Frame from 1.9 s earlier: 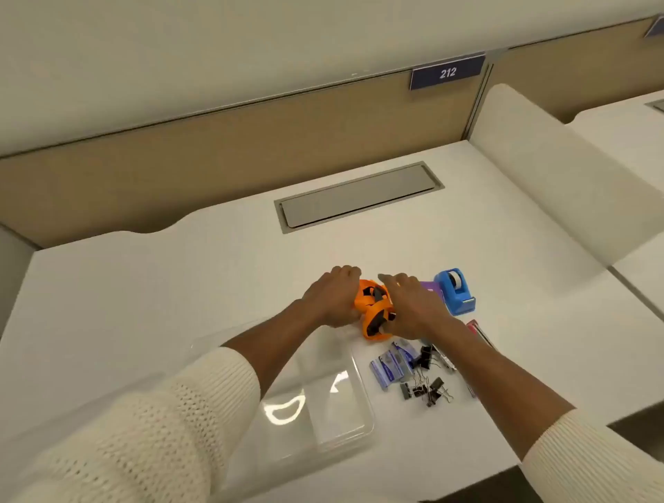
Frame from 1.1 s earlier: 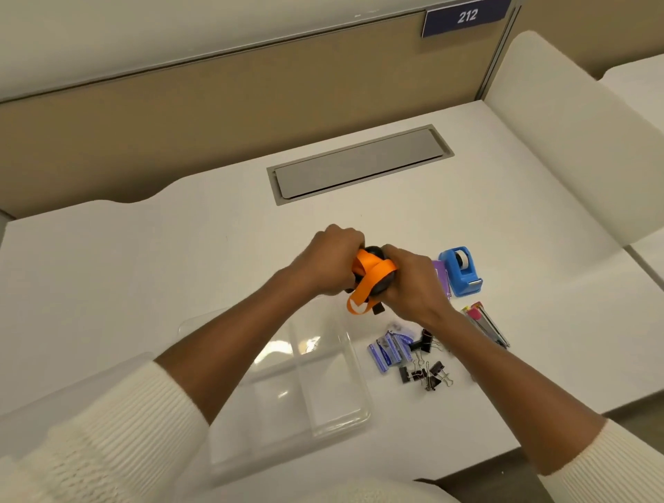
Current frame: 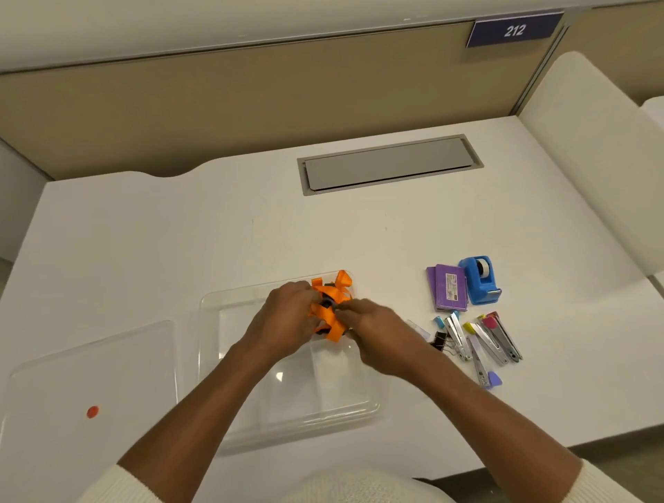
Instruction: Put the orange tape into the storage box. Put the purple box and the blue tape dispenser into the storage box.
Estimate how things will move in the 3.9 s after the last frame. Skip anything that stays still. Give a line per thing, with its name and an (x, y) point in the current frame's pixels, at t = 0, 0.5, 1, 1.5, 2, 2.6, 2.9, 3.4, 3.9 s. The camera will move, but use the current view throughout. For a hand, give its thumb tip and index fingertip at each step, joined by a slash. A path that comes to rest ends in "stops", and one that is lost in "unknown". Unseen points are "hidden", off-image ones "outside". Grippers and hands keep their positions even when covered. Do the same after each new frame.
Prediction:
purple box: (448, 286) (448, 286) (448, 286) (448, 286) (463, 289) (461, 295) (436, 275) (217, 322) (233, 329)
blue tape dispenser: (480, 279) (480, 279) (480, 279) (480, 279) (484, 276) (483, 274) (477, 268) (312, 299) (268, 311)
left hand: (323, 317)/(322, 308) (326, 313)/(320, 316) (324, 325)/(321, 322) (390, 279)/(380, 274) (454, 310)/(456, 270) (456, 311)/(458, 269) (421, 303)/(430, 247) (224, 359)/(225, 291) (241, 351)/(241, 304)
right hand: (358, 333)/(337, 317) (348, 325)/(340, 311) (344, 324)/(338, 311) (435, 286)/(437, 273) (474, 295)/(489, 261) (475, 287)/(492, 259) (467, 279)/(493, 251) (310, 312)/(321, 268) (263, 325)/(279, 292)

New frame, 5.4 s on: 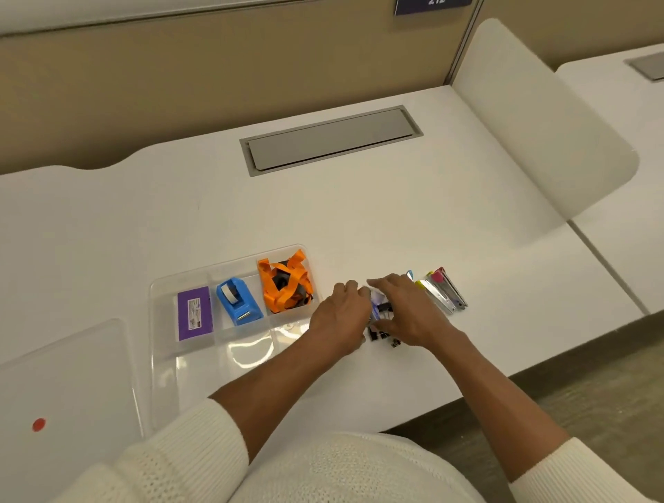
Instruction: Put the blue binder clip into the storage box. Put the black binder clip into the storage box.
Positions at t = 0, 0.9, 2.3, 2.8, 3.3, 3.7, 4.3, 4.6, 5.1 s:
bunch of blue clips: (376, 308) (373, 288) hidden (302, 341) stops
bunch of black binder clips: (385, 332) (385, 332) (385, 332) (396, 326) stops
left hand: (362, 332)/(362, 289) (352, 312)/(353, 289) (337, 346)/(329, 313) (386, 349)/(381, 302) (383, 335)/(389, 301) (379, 333)/(382, 309) (384, 336)/(394, 313) (386, 330)/(392, 320) (388, 330)/(385, 320)
right hand: (371, 323)/(370, 281) (363, 299)/(370, 287) (358, 335)/(367, 310) (394, 350)/(396, 297) (396, 344)/(384, 296) (397, 339)/(397, 319) (397, 346)/(399, 332) (395, 345)/(398, 330) (397, 351)/(398, 338)

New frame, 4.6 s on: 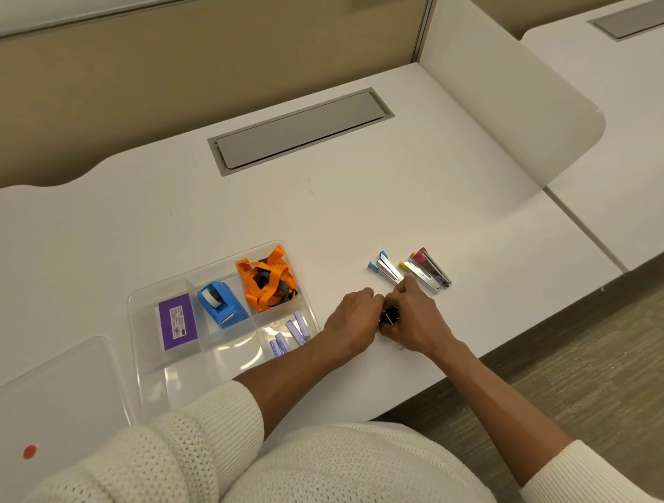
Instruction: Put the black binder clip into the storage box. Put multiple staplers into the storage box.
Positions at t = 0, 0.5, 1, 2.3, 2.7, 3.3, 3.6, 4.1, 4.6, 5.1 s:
bunch of black binder clips: (388, 314) (385, 314) (319, 308) (248, 353) (237, 356) stops
single black binder clip: hidden hidden (397, 339) (397, 339) (397, 339) (385, 338) (374, 337) (319, 304) (243, 344) (247, 343)
left hand: (372, 317)/(377, 306) (374, 317)/(370, 307) (334, 313)/(327, 305) (243, 367)/(226, 344) (293, 389)/(260, 339) (297, 392)/(268, 346) (272, 404)/(217, 367) (248, 406)/(209, 374) (246, 410)/(211, 375) (280, 373)/(255, 352)
right hand: (383, 330)/(385, 315) (385, 336)/(385, 323) (382, 323)/(384, 317) (250, 363)/(237, 336) (388, 324)/(388, 312) (388, 349)/(389, 337) (373, 348)/(371, 330) (315, 310)/(315, 303) (249, 361)/(247, 348) (380, 314)/(379, 307)

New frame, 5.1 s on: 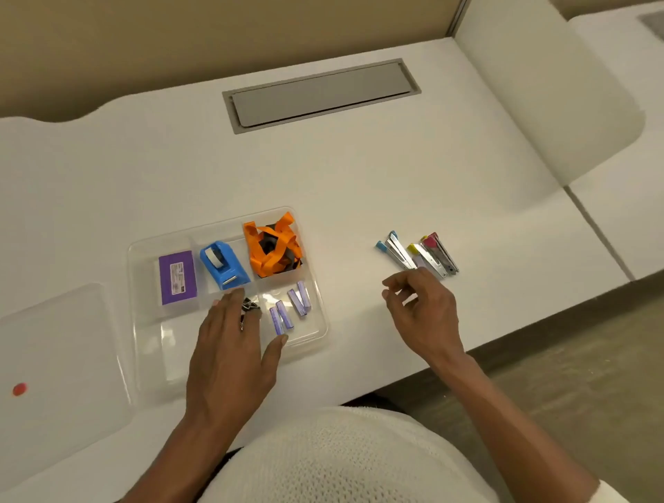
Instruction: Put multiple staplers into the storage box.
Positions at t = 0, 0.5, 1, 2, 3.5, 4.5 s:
bunch of small staplers: (421, 256) (421, 256) (426, 259) (432, 253) (425, 243) (212, 327)
left hand: (282, 339)/(258, 315) (436, 303)/(407, 239) (444, 291)/(413, 241) (396, 287)/(408, 256) (369, 263)/(377, 233) (192, 343)/(176, 311)
right hand: (388, 293)/(389, 286) (437, 276)/(457, 246) (429, 259)/(446, 237) (422, 267)/(438, 245) (410, 242)/(432, 230) (183, 347)/(204, 315)

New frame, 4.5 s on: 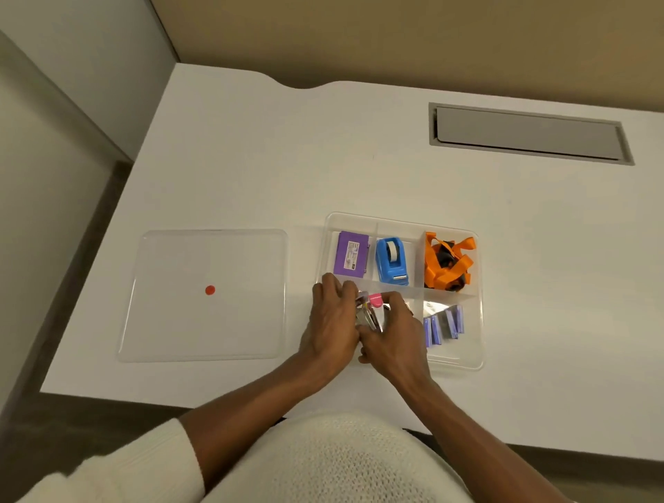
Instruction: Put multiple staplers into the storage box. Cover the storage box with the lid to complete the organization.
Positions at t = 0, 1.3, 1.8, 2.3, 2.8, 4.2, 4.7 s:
bunch of small staplers: (371, 312) (344, 305) (341, 305) (340, 310) (341, 312) (346, 319) (346, 319)
left hand: (359, 320)/(356, 287) (322, 367)/(325, 340) (325, 340)/(327, 315) (314, 330)/(316, 315) (326, 345)/(324, 324) (156, 286)/(125, 282) (152, 250)/(117, 272)
right hand: (354, 320)/(376, 300) (348, 324)/(354, 299) (339, 321)/(356, 298) (339, 344)/(348, 319) (356, 349)/(358, 316) (250, 302)/(274, 265) (216, 263)/(261, 243)

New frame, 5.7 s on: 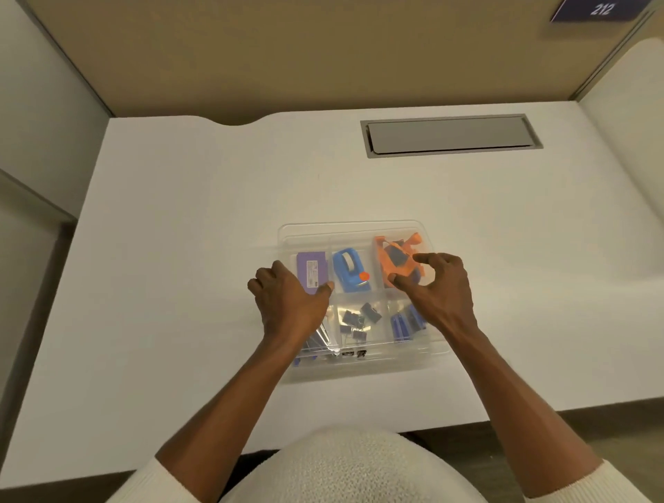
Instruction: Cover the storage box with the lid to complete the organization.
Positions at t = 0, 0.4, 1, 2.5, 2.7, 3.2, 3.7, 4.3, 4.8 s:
left hand: (331, 282)/(287, 271) (329, 298)/(286, 286) (327, 301)/(280, 269) (337, 235)/(302, 221) (339, 242)/(306, 221) (337, 246)/(302, 244) (338, 246)/(303, 245) (337, 244)/(301, 222) (346, 336)/(300, 284)
right hand: (391, 274)/(411, 258) (390, 305)/(410, 276) (393, 283)/(422, 248) (382, 290)/(418, 246) (381, 289)/(418, 243) (389, 266)/(412, 244) (409, 221)/(423, 241) (409, 244)/(419, 237) (394, 314)/(426, 266)

